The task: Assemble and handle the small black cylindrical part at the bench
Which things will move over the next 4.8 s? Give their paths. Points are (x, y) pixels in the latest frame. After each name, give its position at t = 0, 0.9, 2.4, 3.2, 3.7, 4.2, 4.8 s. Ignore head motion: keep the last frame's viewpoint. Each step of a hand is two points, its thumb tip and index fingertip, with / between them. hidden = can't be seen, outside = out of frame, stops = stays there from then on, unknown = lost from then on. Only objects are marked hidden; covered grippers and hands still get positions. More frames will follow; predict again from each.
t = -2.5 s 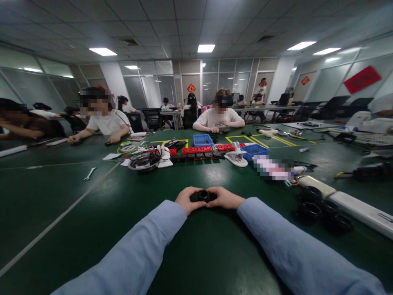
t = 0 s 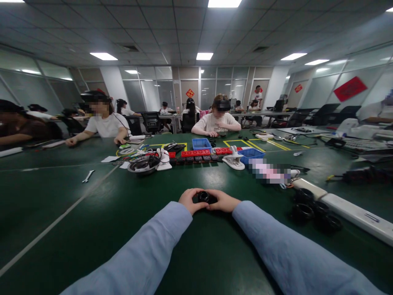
small black cylindrical part: (204, 197) (204, 197) (204, 198) (204, 202) (207, 205) (206, 198) (203, 200)
left hand: (206, 205)/(204, 192) (207, 205)/(205, 193) (205, 206)/(203, 194) (207, 210)/(205, 197) (210, 216)/(208, 200) (210, 206)/(204, 195) (207, 208)/(204, 196)
right hand: (207, 209)/(200, 194) (208, 209)/(204, 200) (208, 210)/(203, 201) (210, 217)/(205, 201) (214, 218)/(207, 207) (206, 210)/(211, 202) (209, 214)/(204, 200)

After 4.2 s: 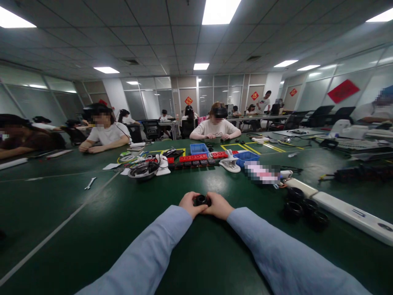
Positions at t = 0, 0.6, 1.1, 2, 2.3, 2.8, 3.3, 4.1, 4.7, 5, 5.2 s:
right hand: (201, 211)/(207, 204) (204, 215)/(200, 202) (204, 213)/(200, 204) (203, 214)/(199, 200) (205, 215)/(200, 204) (204, 214)/(202, 206) (201, 204)/(206, 199) (204, 215)/(201, 207) (200, 211)/(204, 203) (199, 208)/(206, 200) (201, 215)/(199, 200)

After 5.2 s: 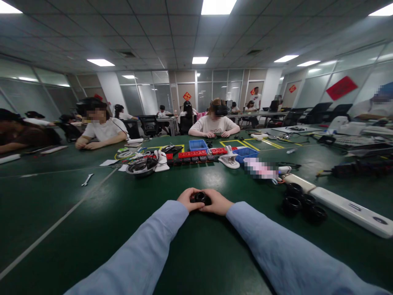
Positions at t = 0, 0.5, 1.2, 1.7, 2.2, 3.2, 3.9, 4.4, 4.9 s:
left hand: (202, 205)/(200, 193) (204, 207)/(201, 195) (205, 199)/(198, 191) (203, 205)/(200, 194) (203, 205)/(200, 194) (203, 203)/(200, 193) (203, 205)/(200, 194) (204, 197)/(196, 189) (202, 204)/(198, 194)
right hand: (201, 210)/(199, 196) (203, 210)/(199, 201) (201, 201)/(205, 196) (202, 209)/(198, 198) (204, 209)/(200, 200) (200, 208)/(200, 194) (203, 210)/(201, 200) (200, 199)/(204, 194) (203, 210)/(200, 198)

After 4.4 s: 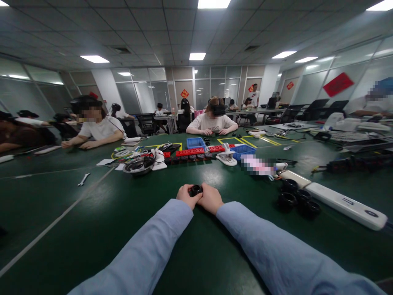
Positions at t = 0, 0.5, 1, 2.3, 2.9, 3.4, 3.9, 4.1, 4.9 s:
left hand: (201, 194)/(193, 187) (199, 202)/(196, 191) (199, 201)/(198, 191) (199, 200)/(196, 190) (198, 202)/(196, 192) (199, 202)/(196, 192) (200, 196)/(194, 188) (200, 202)/(197, 192) (201, 204)/(198, 193)
right hand: (197, 197)/(201, 192) (200, 207)/(197, 196) (199, 207)/(196, 195) (198, 206)/(196, 190) (201, 206)/(197, 197) (200, 206)/(198, 197) (196, 200)/(201, 192) (198, 207)/(197, 193) (200, 208)/(197, 199)

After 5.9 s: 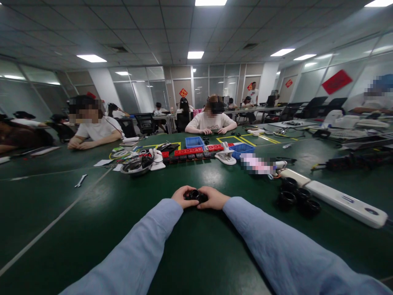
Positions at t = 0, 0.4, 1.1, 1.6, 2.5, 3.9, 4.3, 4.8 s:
right hand: (199, 208)/(195, 196) (198, 209)/(194, 197) (195, 201)/(200, 194) (197, 207)/(195, 195) (199, 207)/(195, 199) (199, 208)/(195, 200) (199, 208)/(196, 200) (195, 204)/(200, 196)

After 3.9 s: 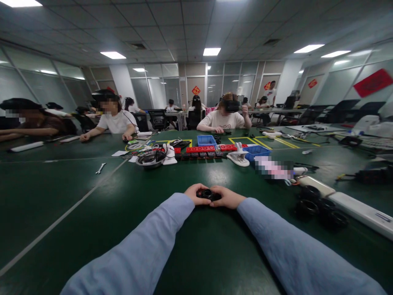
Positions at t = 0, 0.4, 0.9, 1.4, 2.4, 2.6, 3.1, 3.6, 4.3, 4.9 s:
left hand: (210, 203)/(208, 191) (210, 203)/(208, 191) (211, 197)/(205, 188) (210, 202)/(207, 190) (210, 201)/(207, 190) (211, 195)/(205, 186) (208, 200)/(205, 190) (209, 201)/(206, 190) (211, 197)/(205, 188) (209, 200)/(206, 190)
right hand: (211, 206)/(207, 198) (211, 206)/(208, 197) (206, 201)/(212, 194) (211, 206)/(207, 195) (210, 205)/(209, 196) (207, 198)/(211, 192) (207, 205)/(206, 189) (210, 203)/(207, 197) (208, 201)/(210, 195) (207, 206)/(206, 193)

